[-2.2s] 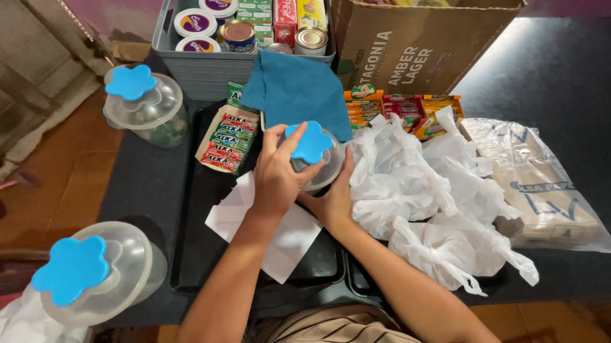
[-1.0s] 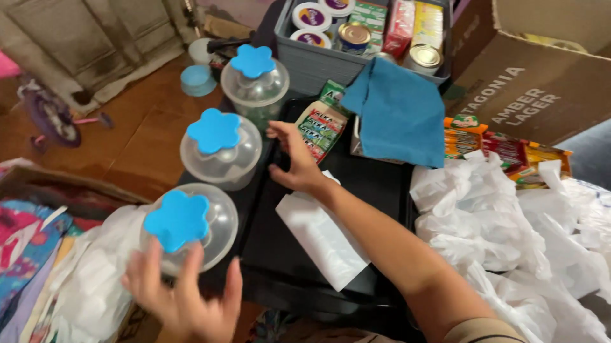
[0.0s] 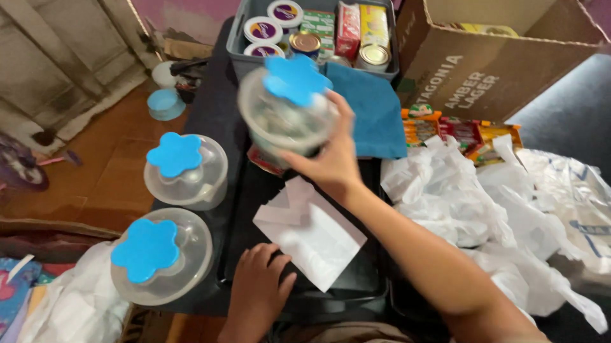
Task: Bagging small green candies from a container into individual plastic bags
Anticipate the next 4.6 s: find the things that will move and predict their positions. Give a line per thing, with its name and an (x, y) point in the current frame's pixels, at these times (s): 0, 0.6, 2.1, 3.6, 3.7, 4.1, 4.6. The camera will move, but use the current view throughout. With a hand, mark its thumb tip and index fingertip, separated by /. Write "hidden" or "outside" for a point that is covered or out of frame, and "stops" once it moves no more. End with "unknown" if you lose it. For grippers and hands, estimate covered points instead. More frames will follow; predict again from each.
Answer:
clear tub of green candies: (286, 119) (371, 189) (376, 183) stops
clear lid with blue flower handle: (291, 95) (372, 177) (365, 117) stops
stack of flat white plastic bags: (310, 232) (308, 246) (307, 246) (312, 234) (313, 242) (309, 249) (309, 249)
white plastic bag: hidden hidden hidden (206, 137) (245, 162) (377, 249) (411, 280)
left hand: (294, 275)/(288, 259) (274, 256)/(271, 252) (354, 275)/(354, 258) (166, 131)/(171, 137) unknown
right hand: (282, 154)/(328, 94) (360, 220)/(409, 175) (385, 227)/(423, 185) (311, 280)/(296, 250) (314, 280)/(300, 250) (447, 236)/(403, 176) (424, 248)/(406, 229)

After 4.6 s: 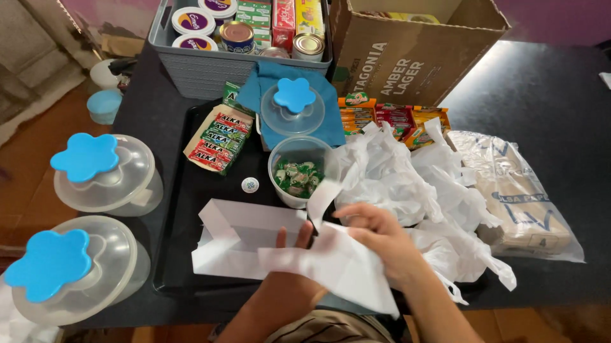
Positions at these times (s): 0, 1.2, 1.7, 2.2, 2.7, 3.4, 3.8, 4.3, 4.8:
white plastic bag: (342, 262) (339, 242) (329, 214) (323, 208) (323, 210) (326, 208) (320, 207) (320, 212) (322, 202)
left hand: (318, 276)/(336, 261) (324, 232)/(318, 234) (331, 221)/(318, 221) (320, 212)/(320, 209) (318, 211)/(320, 208) (319, 211)/(320, 207) (316, 200)/(317, 202) (301, 195)/(307, 200) (264, 205)/(266, 211)
right hand: (348, 230)/(335, 213) (343, 224)/(361, 188) (321, 230)/(326, 223) (321, 203)/(322, 207) (322, 210)/(324, 207) (322, 209)/(324, 208) (312, 208)/(318, 202) (331, 192)/(325, 195) (377, 181)/(370, 178)

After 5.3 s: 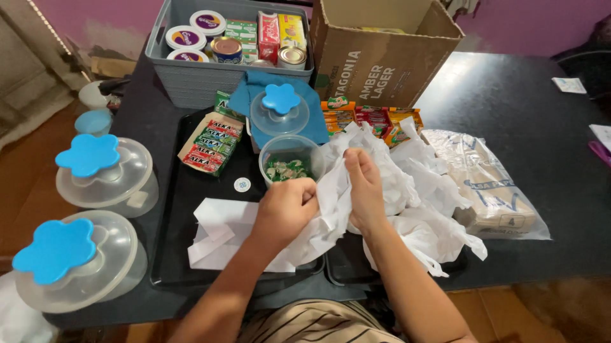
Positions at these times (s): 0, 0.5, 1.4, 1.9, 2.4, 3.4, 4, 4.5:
white plastic bag: (325, 214) (300, 212) (294, 224) (289, 232) (289, 230) (296, 229) stops
green wrapped candy: hidden hidden hidden hidden hidden (298, 159) (296, 240) (296, 240)
left hand: (319, 199)/(318, 200) (270, 199)/(282, 195) (268, 247)/(269, 249) (258, 250)/(262, 251) (273, 235)/(271, 216) (269, 263)/(276, 217) (272, 257)/(276, 228) (274, 261)/(277, 229)
right hand: (344, 158)/(342, 163) (339, 197)/(339, 185) (327, 212)/(307, 208) (308, 253)/(286, 212) (298, 233)/(285, 222) (295, 167)/(292, 163) (289, 172)/(287, 168) (305, 184)/(307, 184)

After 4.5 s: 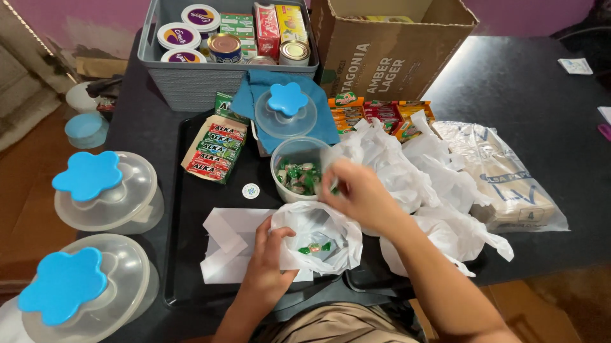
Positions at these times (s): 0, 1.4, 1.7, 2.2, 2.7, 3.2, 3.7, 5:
left hand: (291, 269)/(294, 237) (299, 266)/(293, 225) stops
right hand: (323, 191)/(326, 191) (324, 243)/(321, 229) (318, 184)/(319, 185) (317, 173)/(314, 174) (321, 190)/(318, 188) (292, 182)/(289, 177) (320, 217)/(327, 211) (315, 173)/(308, 168)

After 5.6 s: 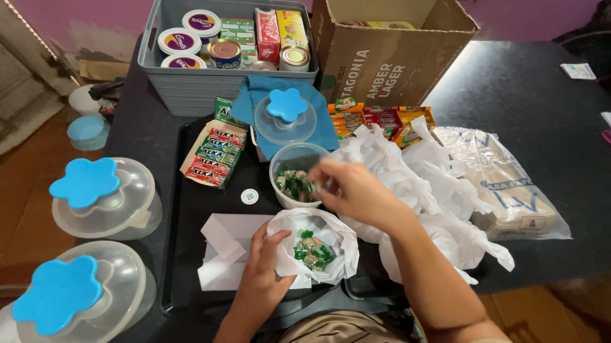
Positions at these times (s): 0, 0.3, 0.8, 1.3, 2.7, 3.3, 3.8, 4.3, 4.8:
right hand: (318, 190)/(312, 183) (325, 177)/(320, 178) (308, 178)/(302, 179) (316, 209)/(316, 202) (320, 182)/(316, 182) (311, 175)/(303, 169) (319, 219)/(324, 216) (298, 179)/(293, 182) (344, 224)/(333, 227)

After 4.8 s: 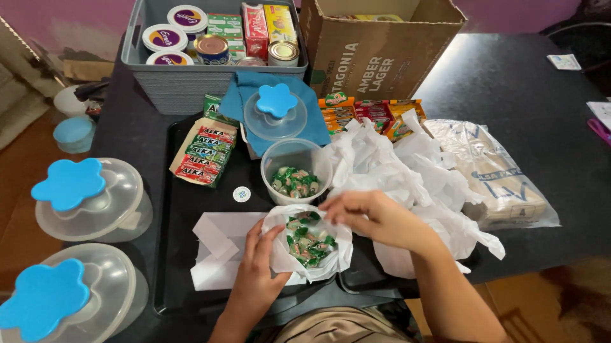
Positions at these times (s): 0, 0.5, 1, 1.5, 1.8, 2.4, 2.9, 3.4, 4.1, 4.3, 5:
left hand: (284, 271)/(283, 229) (281, 274)/(282, 229) (284, 272)/(278, 224) (283, 269)/(272, 222) stops
right hand: (335, 217)/(324, 221) (300, 183)/(294, 187) (317, 213)/(316, 215) (297, 180)/(289, 173) (303, 170)/(298, 167) (306, 182)/(304, 176) (299, 180)/(287, 179) (292, 178)/(290, 171) (286, 181)/(280, 180) (281, 187)/(277, 184) (304, 178)/(295, 177)

